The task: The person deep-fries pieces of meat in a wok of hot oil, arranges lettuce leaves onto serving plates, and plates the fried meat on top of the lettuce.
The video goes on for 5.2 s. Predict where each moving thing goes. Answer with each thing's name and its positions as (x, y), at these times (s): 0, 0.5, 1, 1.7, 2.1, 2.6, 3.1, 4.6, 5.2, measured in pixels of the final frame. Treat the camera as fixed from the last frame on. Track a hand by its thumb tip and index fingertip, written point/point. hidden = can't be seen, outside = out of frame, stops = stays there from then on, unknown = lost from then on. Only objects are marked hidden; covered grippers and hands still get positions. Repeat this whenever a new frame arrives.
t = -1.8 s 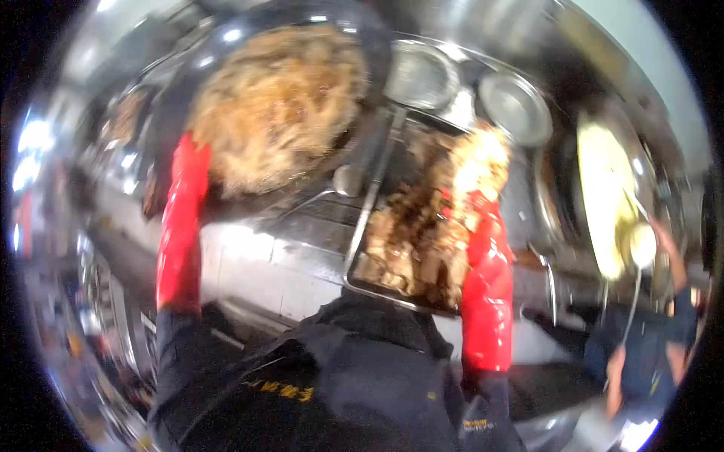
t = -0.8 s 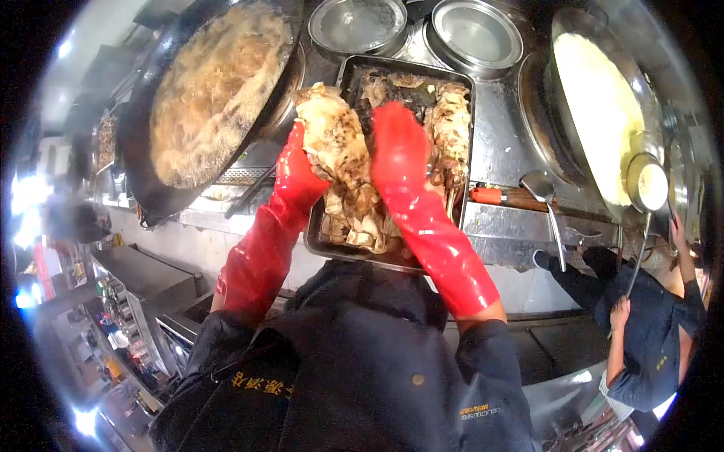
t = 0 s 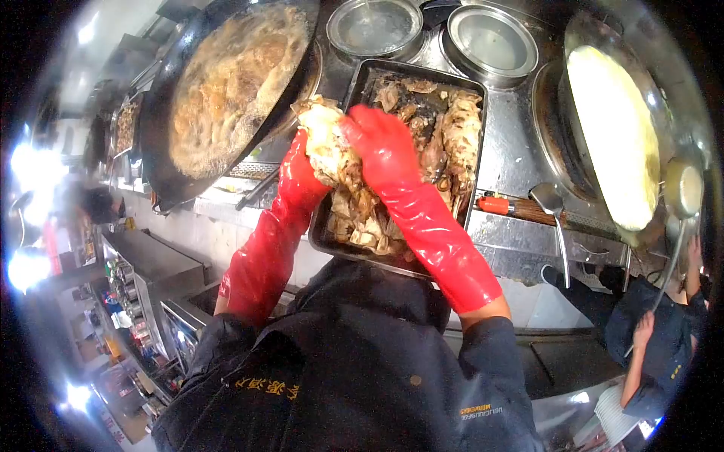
pale chunk of cooked meat: (330, 145) (340, 150) (341, 151) (316, 148) (290, 145) (263, 143) (245, 147) (188, 146) (175, 162)
left hand: (322, 135)/(330, 121) (356, 163)/(354, 152) (304, 146)/(340, 128) (335, 160)/(295, 125) (302, 153)/(277, 123) (288, 155)/(248, 125) (211, 158)/(234, 121) (181, 153)/(190, 136) (173, 157)/(179, 154)
right hand: (371, 139)/(362, 117) (369, 128)/(371, 114) (388, 131)/(388, 123) (375, 196)/(369, 187) (351, 196)/(339, 188) (333, 195)/(317, 185) (304, 201)/(283, 192) (219, 168)/(228, 140) (171, 179)/(174, 146)

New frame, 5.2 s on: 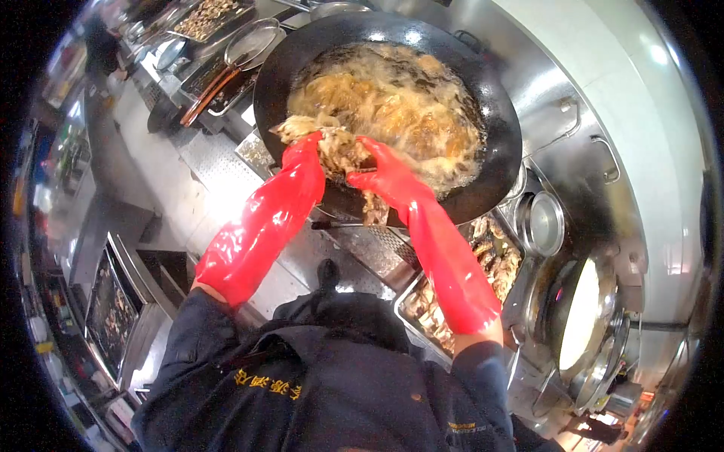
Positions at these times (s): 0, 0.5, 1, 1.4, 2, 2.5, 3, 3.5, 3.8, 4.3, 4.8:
pale chunk of cooked meat: (334, 147) (356, 175) hidden hidden hidden hidden hidden hidden hidden hidden hidden
long slab of cooked meat: (506, 268) (506, 268) (506, 268) (502, 281) (501, 276) (501, 273) (505, 272) (520, 271) (556, 265) (529, 250) (530, 253)
left hand: (318, 131)/(319, 132) (321, 143)/(310, 140) (459, 285)/(460, 269) (494, 286)/(495, 272) (496, 286)/(483, 275) (500, 278)/(494, 280) (506, 270)/(508, 277) (524, 284)/(513, 270) (553, 294)/(553, 281) (523, 283)/(519, 262) (526, 288)/(523, 257)
right hand: (351, 177)/(365, 140) (382, 191)/(366, 167) (510, 283)/(514, 277) (499, 313)/(505, 307) (492, 306)/(502, 302) (490, 301)/(499, 296) (526, 286)/(520, 283) (542, 271)/(533, 262) (574, 283)/(573, 265) (556, 296)/(570, 287) (562, 293)/(569, 290)

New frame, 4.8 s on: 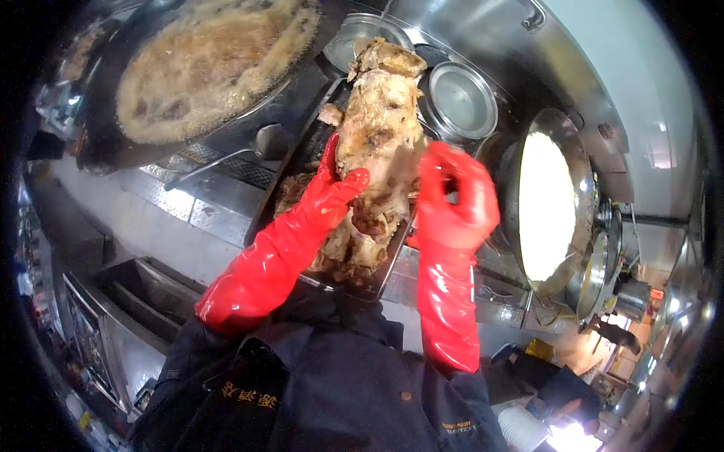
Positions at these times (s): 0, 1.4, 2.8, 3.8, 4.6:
broad bony piece of cooked meat: (293, 192) (293, 192) (293, 192) (307, 209) (311, 215)
thin bony leg of meat: hidden hidden (377, 103) (401, 189) hidden
left hand: (361, 173)/(350, 128) (164, 35)/(173, 21) (244, 249)/(248, 232) (289, 221)/(272, 205) (304, 217)/(293, 206)
right hand: (430, 165)/(439, 155) (356, 203)/(368, 194) (380, 62)/(377, 56) (345, 171)/(349, 163) (324, 180)/(304, 173)

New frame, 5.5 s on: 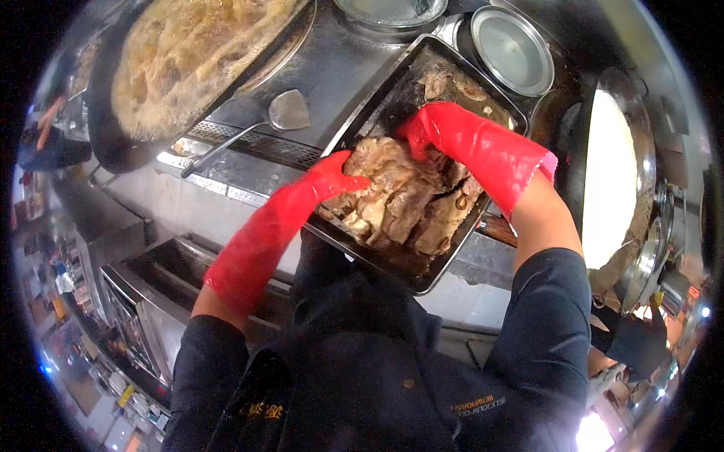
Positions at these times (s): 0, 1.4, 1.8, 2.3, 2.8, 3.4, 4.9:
broad bony piece of cooked meat: (382, 181) (394, 198) (378, 199) (382, 201) (380, 201) (377, 202) (386, 196)
dark rectangular metal tray: (413, 164) (410, 179) stops
left hand: (367, 183)/(354, 157) (362, 184)/(364, 177) (354, 187)/(364, 184) (362, 184)/(363, 177) (362, 181)/(361, 169) (362, 183)/(364, 176) (362, 181)/(359, 169)
right hand: (425, 159)/(405, 149) (423, 179)/(429, 158) (389, 198)/(395, 187) (418, 195)/(420, 184) (409, 190)/(413, 181) (413, 215)/(422, 199) (431, 201)/(444, 192)

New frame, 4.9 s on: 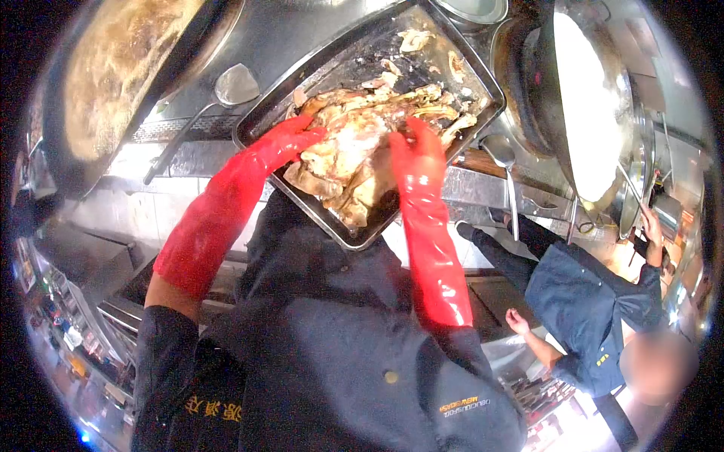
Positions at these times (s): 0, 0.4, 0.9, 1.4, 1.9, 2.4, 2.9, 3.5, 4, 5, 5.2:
broad bony piece of cooked meat: (348, 141) (357, 141) (379, 161) (351, 125) (50, 151) (108, 138) (109, 149) (95, 149) hidden hidden hidden
left hand: (321, 133)/(318, 124) (330, 141)/(327, 125) (365, 160)/(351, 139) (337, 155)/(317, 125) (35, 181)/(44, 126) (88, 157)/(100, 133) (97, 158)/(99, 132) (78, 183)/(81, 158) (63, 198)/(57, 182) (378, 99)/(375, 82) (381, 118)/(378, 102)
right hand: (398, 137)/(410, 126) (432, 142)/(443, 128) (395, 153)/(394, 123) (393, 136)/(376, 101) (69, 119)/(75, 88) (124, 117)/(126, 97) (129, 122)/(126, 119) (106, 112)/(100, 119) (340, 54)/(332, 30) (454, 109)/(462, 90) (403, 75)/(397, 60)

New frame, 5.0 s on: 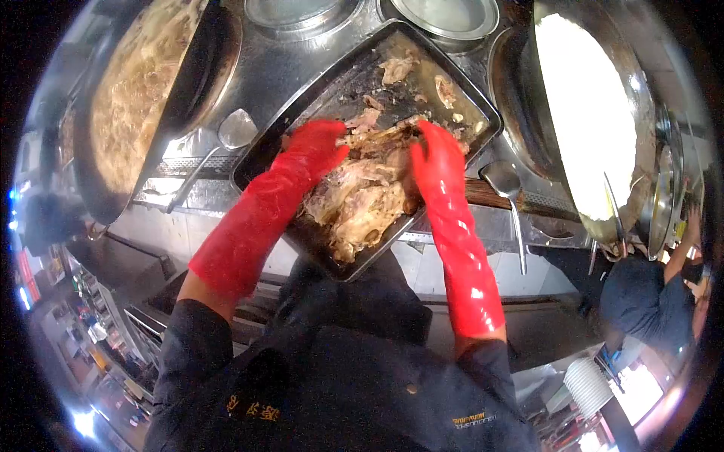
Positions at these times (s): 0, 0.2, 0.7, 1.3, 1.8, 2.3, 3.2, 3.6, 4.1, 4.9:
handful of meat scraps: (396, 70) (396, 70) (384, 68) (357, 116) (319, 140) (294, 179) (169, 219) hidden hidden hidden
small scrap of meat: hidden hidden hidden hidden hidden (358, 116) (266, 106) (170, 69) hidden hidden
left hand: (342, 143)/(340, 126) (348, 161)/(346, 145) (276, 222)/(273, 202) (279, 219)/(277, 197) (298, 122)/(318, 112) (272, 168)/(289, 152) (158, 198)/(169, 176) (115, 138)/(122, 137) (139, 284)/(137, 279) (239, 381)/(236, 383)
right hand: (419, 144)/(425, 123) (373, 113)/(366, 98) (394, 71)/(389, 62) (370, 117)/(365, 106) (387, 98)/(402, 86) (379, 107)/(372, 93) (266, 115)/(269, 101) (165, 57)/(170, 56) (198, 143)/(202, 139) (177, 271)/(175, 265)

